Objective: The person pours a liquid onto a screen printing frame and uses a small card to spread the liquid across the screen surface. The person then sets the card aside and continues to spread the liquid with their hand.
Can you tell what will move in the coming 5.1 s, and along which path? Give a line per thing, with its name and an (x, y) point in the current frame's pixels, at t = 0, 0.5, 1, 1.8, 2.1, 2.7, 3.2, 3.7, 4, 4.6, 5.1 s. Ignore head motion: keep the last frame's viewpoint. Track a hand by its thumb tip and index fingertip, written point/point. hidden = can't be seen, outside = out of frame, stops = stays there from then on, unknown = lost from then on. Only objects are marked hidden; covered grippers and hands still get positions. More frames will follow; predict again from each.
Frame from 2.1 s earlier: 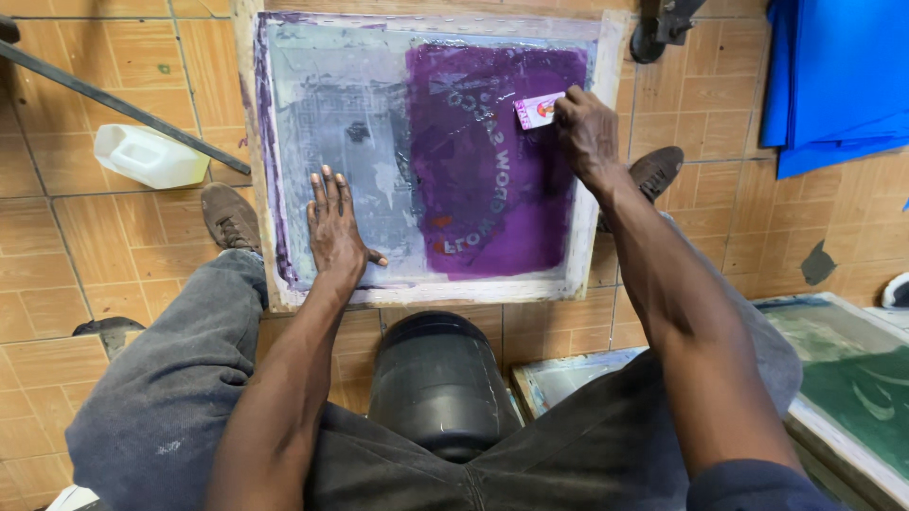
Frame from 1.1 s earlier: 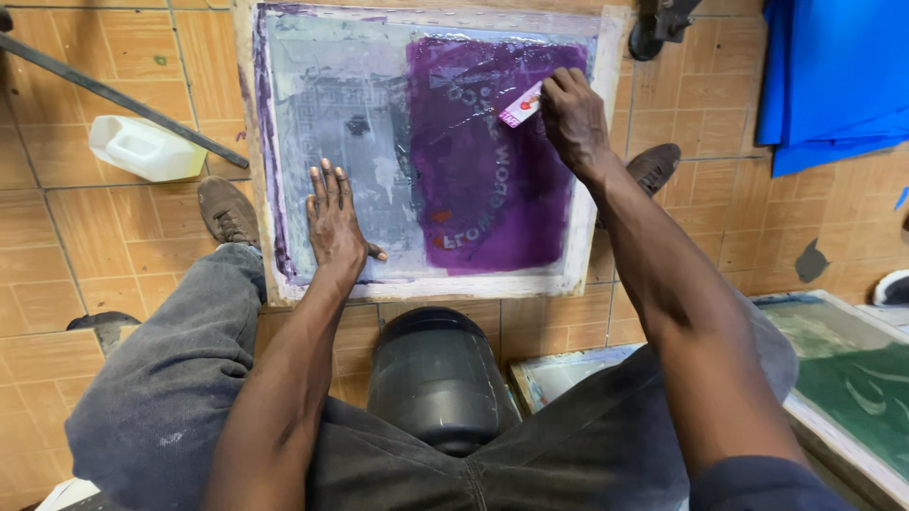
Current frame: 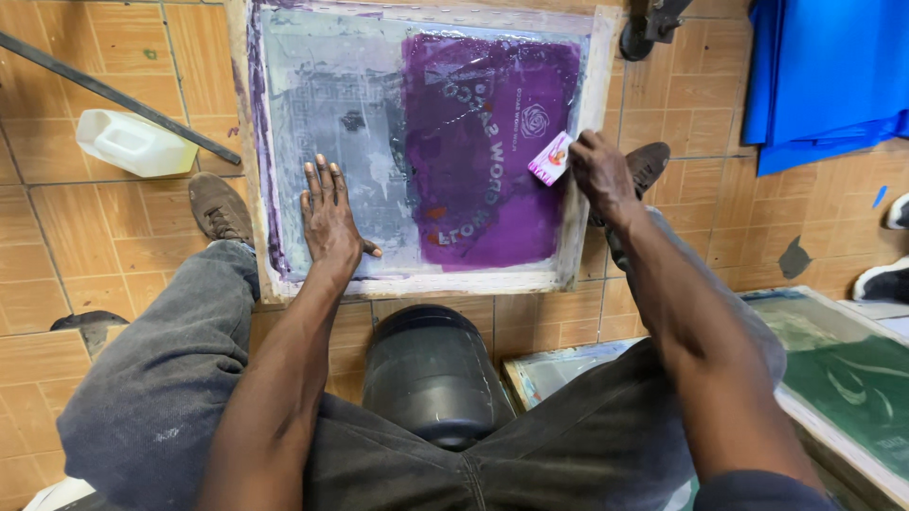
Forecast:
small pink and white card: (552, 158) (555, 138) (551, 111) (549, 158) (528, 116) (533, 168) (545, 193) (555, 142) (550, 165) (533, 214) (521, 156)
left hand: (377, 253)/(334, 166) (379, 255)/(335, 166) (392, 256)/(333, 165) (379, 257)/(334, 168) (380, 255)/(334, 167) (383, 257)/(337, 167) (377, 253)/(336, 166) (390, 257)/(334, 165) (377, 254)/(336, 167) (379, 259)/(334, 171) (413, 272)/(398, 208)
right hand: (572, 161)/(573, 163) (577, 135)/(582, 138) (579, 105)/(575, 111) (570, 158)/(572, 163) (550, 114)/(556, 119) (552, 176)/(555, 177) (563, 201)/(565, 198) (584, 149)/(581, 145) (569, 173)/(571, 177) (548, 227)/(553, 224) (538, 170)/(545, 166)

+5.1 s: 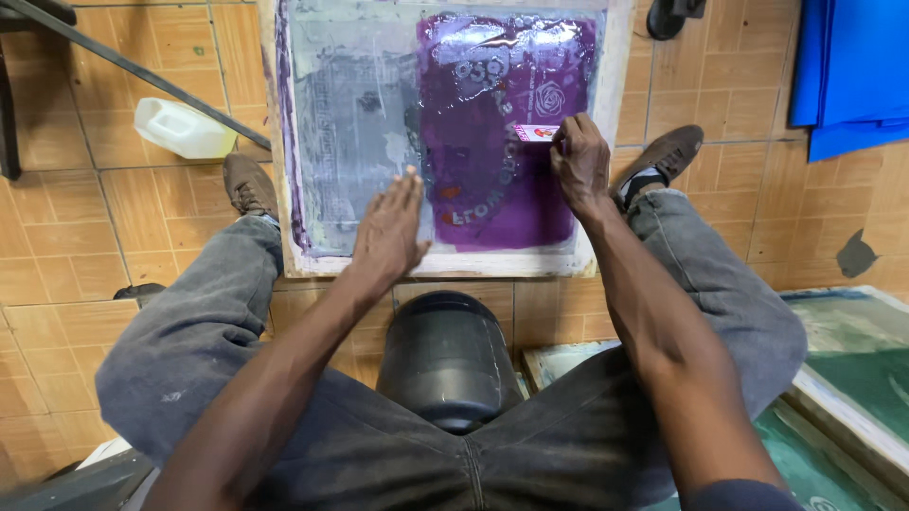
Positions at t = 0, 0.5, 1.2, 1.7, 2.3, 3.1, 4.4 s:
small pink and white card: (537, 133) (519, 183) (491, 106) (507, 165) (527, 146) (484, 110) (467, 173)
left hand: (425, 244)/(412, 182) (452, 245)/(447, 197) (447, 262)/(439, 215) (445, 263)/(437, 216) (446, 265)/(438, 221) (447, 266)/(437, 221) (429, 155)/(434, 157)
right hand: (555, 147)/(561, 142) (535, 194)/(536, 194) (515, 109)/(517, 112) (527, 168)/(529, 174) (547, 164)/(550, 158) (499, 117)/(504, 117) (470, 191)/(479, 189)

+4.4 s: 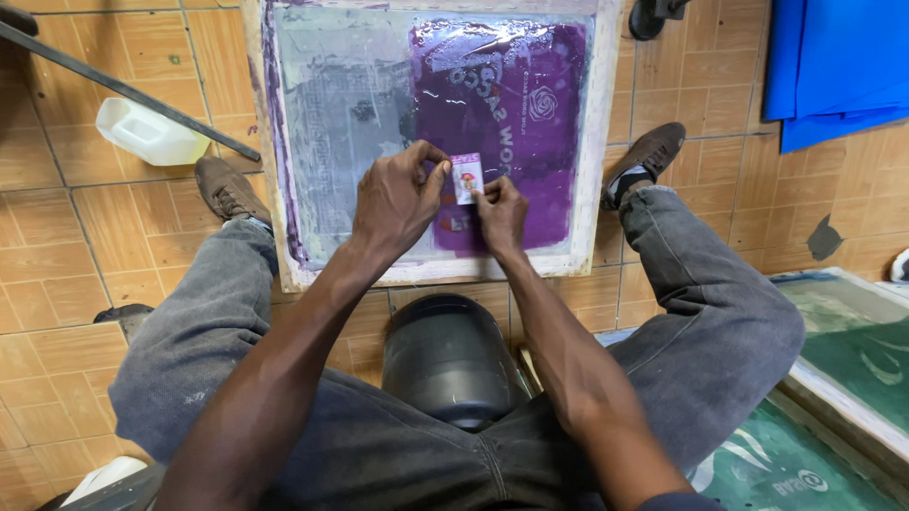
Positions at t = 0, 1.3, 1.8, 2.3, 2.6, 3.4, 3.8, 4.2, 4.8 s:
small pink and white card: (467, 179) (458, 155) (527, 170) (434, 135) (445, 124) (484, 183) (443, 185) (513, 185) (480, 159)
left hand: (442, 168)/(446, 169) (410, 162)/(402, 166) (420, 173)/(413, 176) (425, 176)/(415, 179) (425, 176)/(415, 181) (426, 181)/(415, 185) stops
right hand: (471, 196)/(480, 194) (462, 171)/(471, 172) (524, 188)/(532, 189) (439, 151)/(448, 150) (449, 141)/(456, 142) (488, 202)/(497, 203) (445, 200)/(453, 201) (511, 201)/(521, 203) (482, 176)/(494, 177)

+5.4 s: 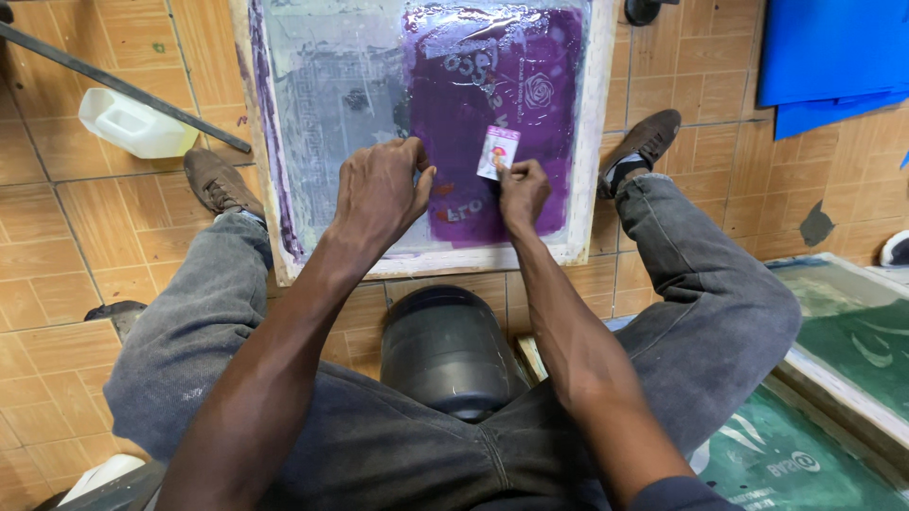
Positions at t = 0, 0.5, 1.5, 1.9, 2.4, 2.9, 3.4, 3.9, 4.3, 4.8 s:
small pink and white card: (497, 153) (501, 151) (518, 153) (471, 193) (472, 204) (532, 190) (496, 127) (526, 169) (508, 181) (508, 161)
left hand: (431, 174)/(417, 180) (435, 177)/(421, 181) (440, 184)/(428, 185) (440, 181)/(427, 184) (439, 179)/(426, 181) (436, 179)/(425, 181) (437, 179)/(423, 181) (448, 184)/(435, 183) (488, 185)/(488, 174) (493, 166)/(493, 160)
right hand: (498, 169)/(507, 171) (500, 169)/(511, 170) (520, 170)/(526, 171) (475, 212)/(483, 211) (475, 219)/(484, 221) (528, 206)/(537, 209) (495, 144)/(504, 146) (527, 184)/(536, 185) (519, 182)/(524, 176) (532, 157)/(528, 125)

